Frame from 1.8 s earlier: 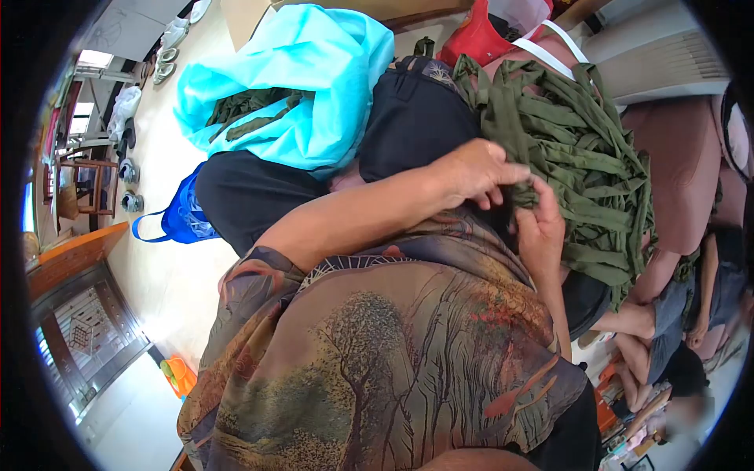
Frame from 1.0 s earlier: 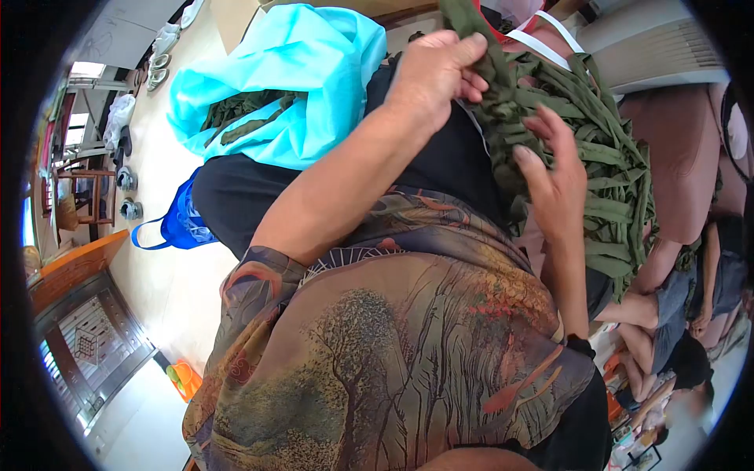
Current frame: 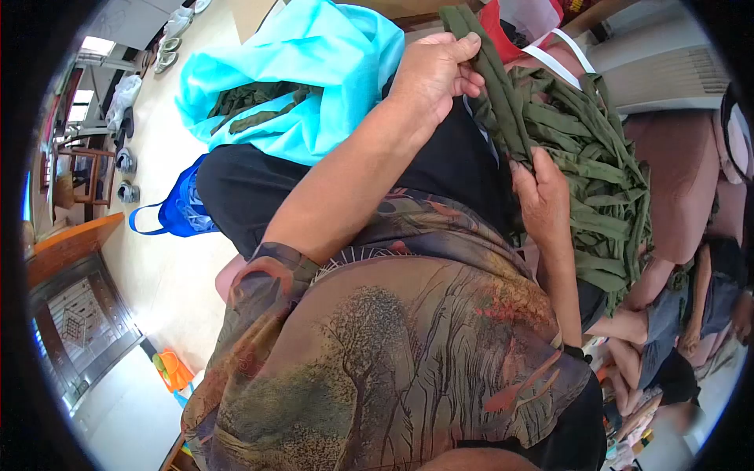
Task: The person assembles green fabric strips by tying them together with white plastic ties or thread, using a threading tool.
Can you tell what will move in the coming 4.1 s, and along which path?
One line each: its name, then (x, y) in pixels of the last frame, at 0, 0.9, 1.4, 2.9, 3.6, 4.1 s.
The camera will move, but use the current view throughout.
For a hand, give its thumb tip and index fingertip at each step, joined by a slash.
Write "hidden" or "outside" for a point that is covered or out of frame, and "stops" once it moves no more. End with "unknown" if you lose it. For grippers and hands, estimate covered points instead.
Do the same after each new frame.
olive green fabric tube: (500, 94) (632, 69) (676, 73) (511, 183) (505, 189) (502, 186)
white elastic band: hidden hidden (545, 112) (461, 137) stops
left hand: (475, 38)/(478, 52) (544, 155)/(523, 120) (557, 12)/(549, 6) (508, 168)/(496, 184) (501, 208)/(485, 204) (493, 158)/(488, 179)
right hand: (511, 161)/(515, 152) (617, 126)/(602, 105) (682, 181)/(671, 144) (523, 214)/(522, 184) (512, 213)/(517, 178) (513, 213)/(509, 182)

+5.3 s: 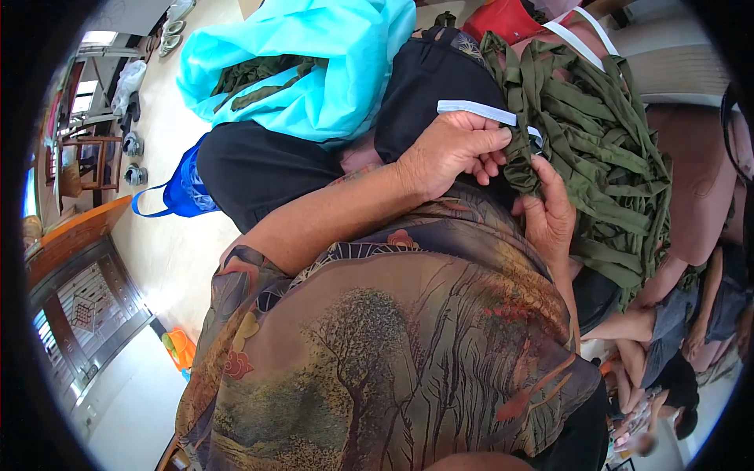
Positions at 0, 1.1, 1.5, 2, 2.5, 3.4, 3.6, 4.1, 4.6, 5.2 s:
olive green fabric tube: (520, 162) (513, 161) (517, 156) (521, 151) (516, 153) (515, 145) (514, 126) (514, 109) (526, 102) (531, 66)
long metal threading needle: hidden hidden hidden hidden (529, 156) (502, 102) (503, 90) (451, 37) (402, 23) outside
white elastic band: (477, 110) (470, 86) (471, 83) (470, 81) (470, 86) (481, 110) (475, 108) (456, 102) (486, 110) (466, 84)
left hand: (505, 133)/(503, 149) (497, 110)/(502, 122) (497, 106)/(502, 119) (497, 102)/(500, 116) (502, 113)/(504, 115) (476, 78)/(479, 86) (507, 78)/(511, 88) outside outside/(347, 0) outside
right hand: (526, 187)/(532, 155) (527, 195)/(529, 164) (530, 195)/(535, 164) (533, 196)/(536, 163) (531, 192)/(530, 162) (522, 160)/(519, 131) (517, 151)/(524, 112) (529, 150)/(521, 148) (592, 201)/(572, 161) (590, 135)/(562, 74)

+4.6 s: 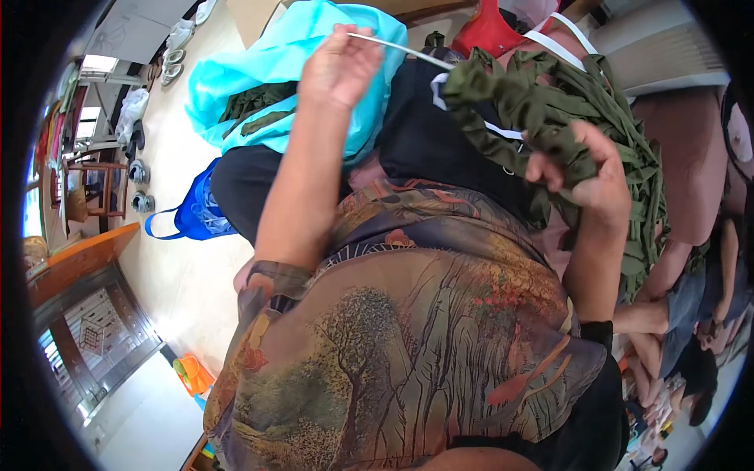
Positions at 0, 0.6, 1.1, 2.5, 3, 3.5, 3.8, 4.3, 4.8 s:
olive green fabric tube: (509, 106) (511, 75) (500, 107) (476, 92) (485, 102) (470, 99) (495, 98) (499, 114) (473, 119)
long metal threading needle: (398, 47) (386, 26) (457, 13) hidden (367, 75) stops
white elastic band: (477, 118) (458, 97) (470, 87) (520, 138) (479, 117) (498, 133) (511, 144) (483, 121) (462, 146)
left hand: (335, 28)/(348, 28) (424, 21)/(444, 23) (484, 32)/(496, 48) (447, 98)/(455, 93) (476, 95)/(470, 82) (443, 52)/(439, 61) (511, 92)/(501, 92) (496, 93)/(486, 88) (450, 129)/(454, 105)
right hand: (576, 182)/(555, 151) (567, 126)/(539, 78) (495, 99)/(491, 74) (498, 118)/(496, 56) (484, 91)/(483, 73) (521, 140)/(509, 121) (501, 105)/(493, 57) (524, 141)/(519, 137) (478, 141)/(479, 105)

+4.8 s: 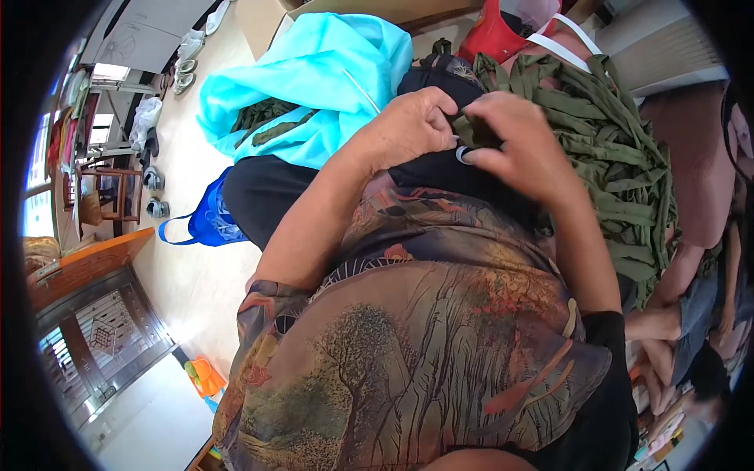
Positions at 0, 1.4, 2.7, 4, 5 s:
olive green fabric tube: (474, 127) (490, 120) (481, 108) (487, 113) (506, 118)
white elastic band: (463, 154) (454, 112) hidden (438, 129) (392, 113)
left hand: (452, 137)/(456, 113) (464, 99)/(470, 99) (485, 126)/(482, 111) (464, 104)/(469, 97) (499, 126)/(504, 98)
right hand: (478, 149)/(478, 113) (516, 129)/(513, 85) (503, 123)/(502, 97) (512, 135)/(513, 116) (511, 133)/(521, 115)

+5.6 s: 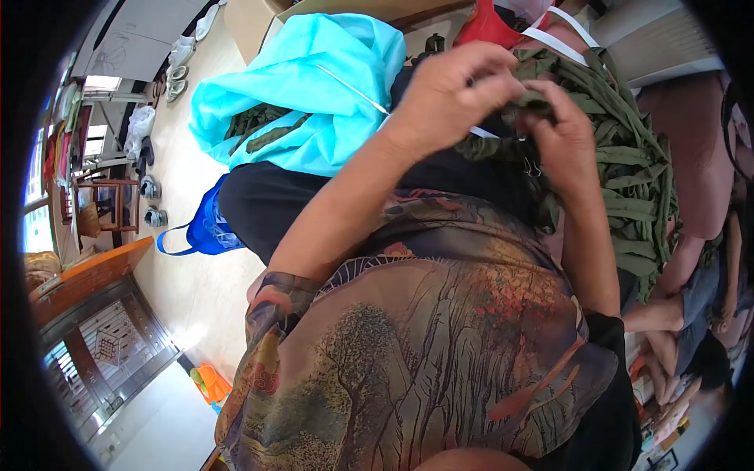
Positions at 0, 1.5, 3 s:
olive green fabric tube: (509, 124) (513, 136) (564, 144)
white elastic band: (481, 133) (469, 139) (513, 95)
black binder clip: (533, 164) (533, 164) (521, 133)
left hand: (508, 93)/(516, 80) (430, 127)/(426, 109) (474, 79)/(469, 73)
right hand: (519, 114)/(520, 91) (499, 143)/(513, 126) (552, 139)/(565, 128)

